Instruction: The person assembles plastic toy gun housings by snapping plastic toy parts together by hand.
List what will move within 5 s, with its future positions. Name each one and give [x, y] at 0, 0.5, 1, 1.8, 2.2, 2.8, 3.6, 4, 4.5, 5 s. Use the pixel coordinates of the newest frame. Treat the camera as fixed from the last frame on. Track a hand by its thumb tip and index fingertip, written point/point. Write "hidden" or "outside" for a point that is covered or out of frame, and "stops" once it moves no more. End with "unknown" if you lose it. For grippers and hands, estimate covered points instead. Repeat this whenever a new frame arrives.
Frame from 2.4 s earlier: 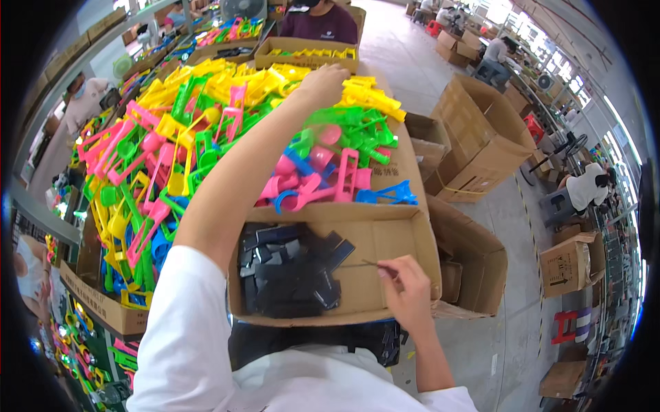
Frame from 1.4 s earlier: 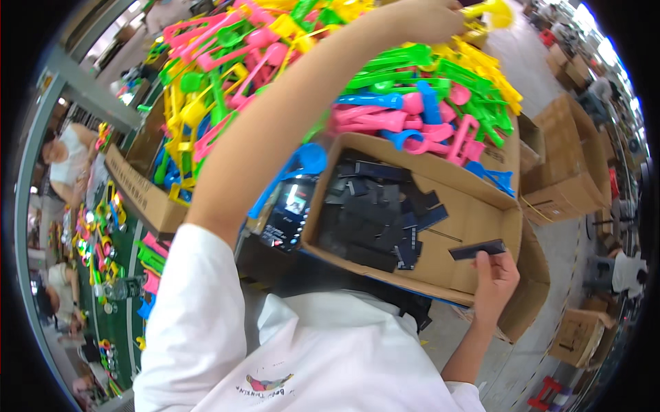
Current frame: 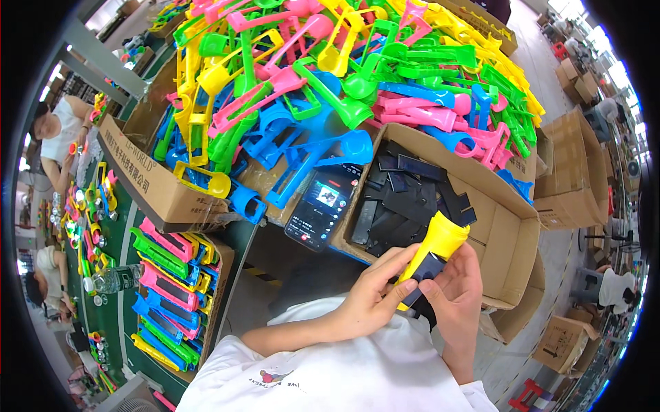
yellow plastic housing: [431, 255] [426, 271] [421, 269] [331, 283] [207, 307] [154, 282] hidden hidden hidden hidden
black rectangular panel: [423, 278] [413, 286] [379, 291] [329, 295] [217, 316] [163, 288] hidden hidden hidden hidden
yellow plastic housing: hidden hidden hidden hidden hidden hidden hidden hidden [494, 44] [507, 28]
black rectangular panel: hidden hidden hidden hidden hidden hidden hidden [487, 242] [488, 252] [501, 254]
left hand: [413, 282]/[418, 243] [408, 284]/[418, 258] [398, 288]/[401, 264] [330, 308]/[321, 287] [216, 308]/[202, 301] [151, 271]/[139, 269] [185, 248]/[182, 242] [506, 91]/[505, 86] [488, 61]/[491, 60] [490, 26]/[487, 20]
right hand: [423, 277]/[446, 244] [410, 295]/[436, 262] [425, 282]/[442, 259] [331, 321]/[337, 313] [281, 333]/[274, 305] [325, 338]/[325, 328] [423, 221]/[424, 210] [484, 250]/[488, 241] [484, 263]/[494, 255] [502, 258]/[504, 253]

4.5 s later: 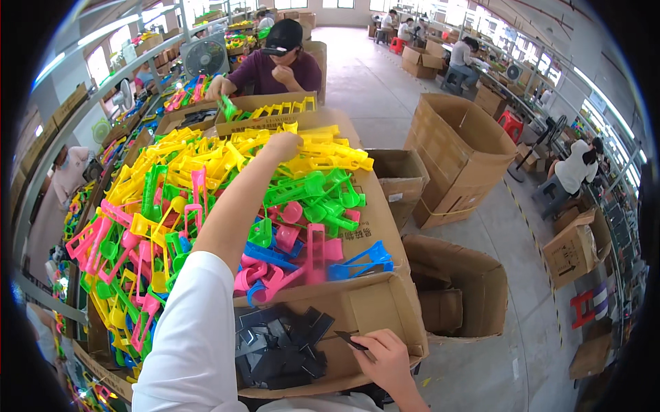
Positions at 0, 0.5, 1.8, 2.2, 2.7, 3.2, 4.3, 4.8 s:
yellow plastic housing: [291, 131] [273, 123] [279, 398] [282, 397] [278, 405] [284, 408] outside outside
black rectangular panel: [352, 341] [359, 339] [293, 409] [293, 409] outside outside outside outside
left hand: [294, 152]/[298, 147] [256, 139]/[255, 131] outside/[276, 395] outside/[279, 394] outside/[278, 396] outside/[280, 405] outside outside
right hand: [356, 349]/[357, 341] [361, 342]/[362, 336] [295, 409]/[297, 404] [294, 410]/[296, 405] outside/[278, 392] outside/[284, 400] outside outside

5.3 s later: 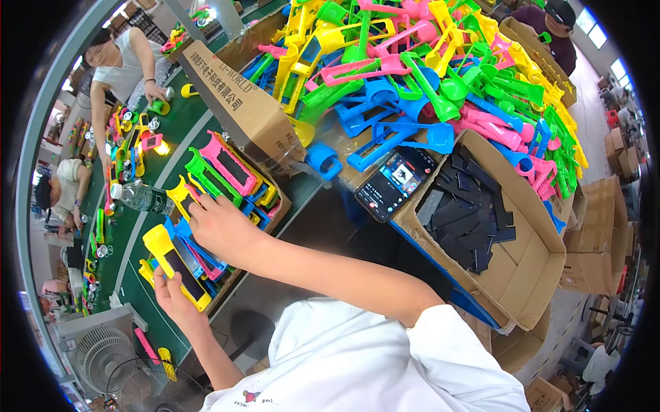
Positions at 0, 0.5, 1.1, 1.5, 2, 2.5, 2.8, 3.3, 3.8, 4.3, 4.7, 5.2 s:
yellow plastic housing: [187, 200] [189, 209] [197, 211] [197, 211] [196, 211] [198, 211] [198, 210] [198, 210] [199, 211] [199, 208] [210, 214] [210, 214]
black rectangular panel: [191, 207] [193, 213] [201, 216] [201, 217] [199, 216] [201, 218] [201, 218] [200, 217] [200, 216] [200, 214] hidden hidden
yellow plastic housing: [175, 267] [177, 243] [192, 233] [187, 231] [188, 232] [187, 229] [185, 227] [186, 228] [186, 231] [181, 227] hidden hidden
black rectangular panel: [184, 275] [189, 258] [196, 239] hidden hidden hidden hidden hidden hidden hidden hidden hidden
left hand: [174, 271]/[167, 261] [182, 245]/[163, 231] [194, 237]/[179, 222] [226, 269]/[192, 230] [219, 268]/[190, 232] [217, 266]/[192, 236] [215, 267]/[197, 238] [215, 266]/[202, 252] [216, 262]/[208, 247] [214, 260]/[201, 240] [223, 224]/[219, 209] [576, 145]/[579, 137]
right hand: [212, 233]/[207, 226] [222, 243]/[217, 239] [232, 249]/[229, 243] [231, 250]/[225, 243] [229, 251]/[222, 242] [232, 253]/[226, 246] [231, 252]/[227, 247] [231, 250]/[228, 247] [227, 249]/[224, 245] [232, 252]/[227, 245] [466, 245]/[482, 225] [465, 244]/[474, 236]

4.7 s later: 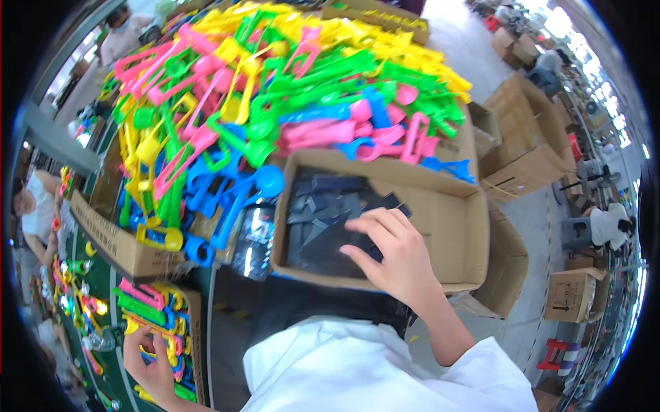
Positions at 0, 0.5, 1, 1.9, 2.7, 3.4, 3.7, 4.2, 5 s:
yellow plastic housing: hidden hidden [458, 97] [435, 29] [464, 20] [458, 179] [430, 186] [315, 338] [298, 327]
black rectangular panel: hidden hidden hidden hidden [438, 241] [481, 282] [456, 289] [356, 320] [304, 336]
yellow plastic housing: hidden hidden hidden [413, 54] [444, 79] [422, 241] [413, 229] stops
yellow plastic housing: hidden hidden hidden [425, 58] [462, 74] hidden hidden [442, 198] [442, 198]
left hand: [159, 338]/[149, 329] [441, 82]/[442, 72] [454, 107]/[465, 94] [443, 43]/[441, 28] [480, 38]/[467, 30] [469, 199]/[440, 173] [453, 197]/[429, 159] [318, 329]/[333, 309] [289, 326]/[290, 310]
right hand: [341, 267]/[349, 241] [358, 255]/[364, 242] [346, 263]/[353, 252] [350, 257]/[354, 247] [449, 238]/[454, 230] [504, 277]/[506, 264] [448, 300]/[466, 277] [356, 324]/[357, 310] [305, 337]/[308, 333]

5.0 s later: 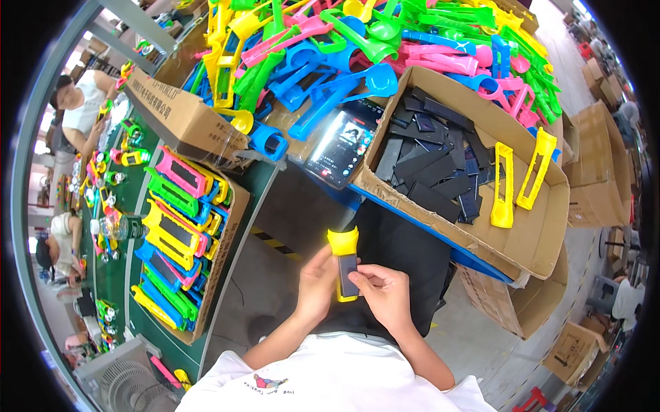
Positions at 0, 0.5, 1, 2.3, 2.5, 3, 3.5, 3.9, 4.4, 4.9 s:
yellow plastic housing: [344, 264] [333, 261] [329, 264] [334, 263] [332, 262] [310, 267] [299, 265] [217, 301] [157, 251] [158, 247]
black rectangular panel: [349, 275] [344, 273] [333, 277] [326, 278] [326, 278] [311, 279] [300, 276] [223, 314] [198, 291] [178, 270]
left hand: [336, 258]/[341, 241] [330, 263]/[330, 245] [324, 271]/[327, 249] [323, 270]/[327, 257] [324, 272]/[324, 258] [306, 273]/[307, 259] [310, 283]/[298, 263] [214, 315]/[206, 298] [160, 243]/[139, 237] [160, 241]/[147, 229]
right hand: [350, 277]/[353, 274] [344, 275]/[347, 268] [328, 282]/[330, 248] [324, 273]/[341, 258] [331, 271]/[343, 251] [315, 299]/[324, 291] [310, 297]/[318, 286] [347, 269]/[347, 263] [343, 274]/[345, 267] [467, 217]/[474, 215]

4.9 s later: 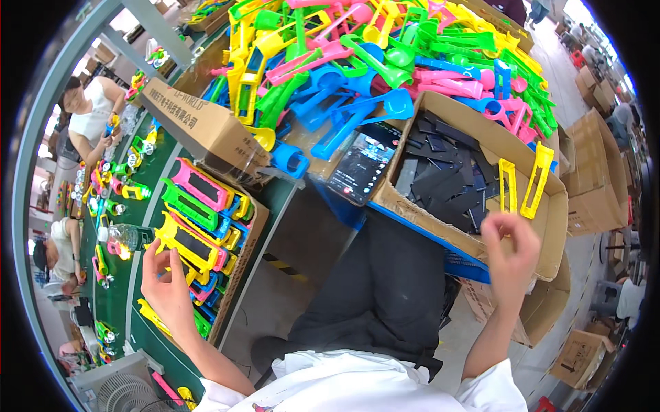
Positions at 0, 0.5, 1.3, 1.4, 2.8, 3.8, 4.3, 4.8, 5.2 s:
black rectangular panel: [193, 283] [175, 262] stops
yellow plastic housing: [507, 188] [507, 188] [510, 181] [512, 177] [374, 272] [375, 270] [376, 283] [372, 275] [358, 274]
black rectangular panel: hidden hidden [546, 236] [547, 257] [383, 290] [373, 282] [371, 296] [367, 288] [356, 284]
left hand: [176, 252]/[163, 239] [372, 210]/[376, 191] [510, 214]/[501, 200] [512, 211]/[502, 197] [369, 274]/[374, 263] [373, 274]/[374, 252] [370, 284]/[380, 270] [366, 280]/[370, 264] [353, 279]/[355, 263]
right hand: [479, 227]/[484, 225] [453, 219]/[456, 209] [567, 262]/[566, 247] [564, 266]/[566, 250] [382, 293]/[384, 287] [377, 283]/[388, 265] [367, 284]/[381, 265] [372, 287]/[382, 270] [361, 304]/[369, 295]

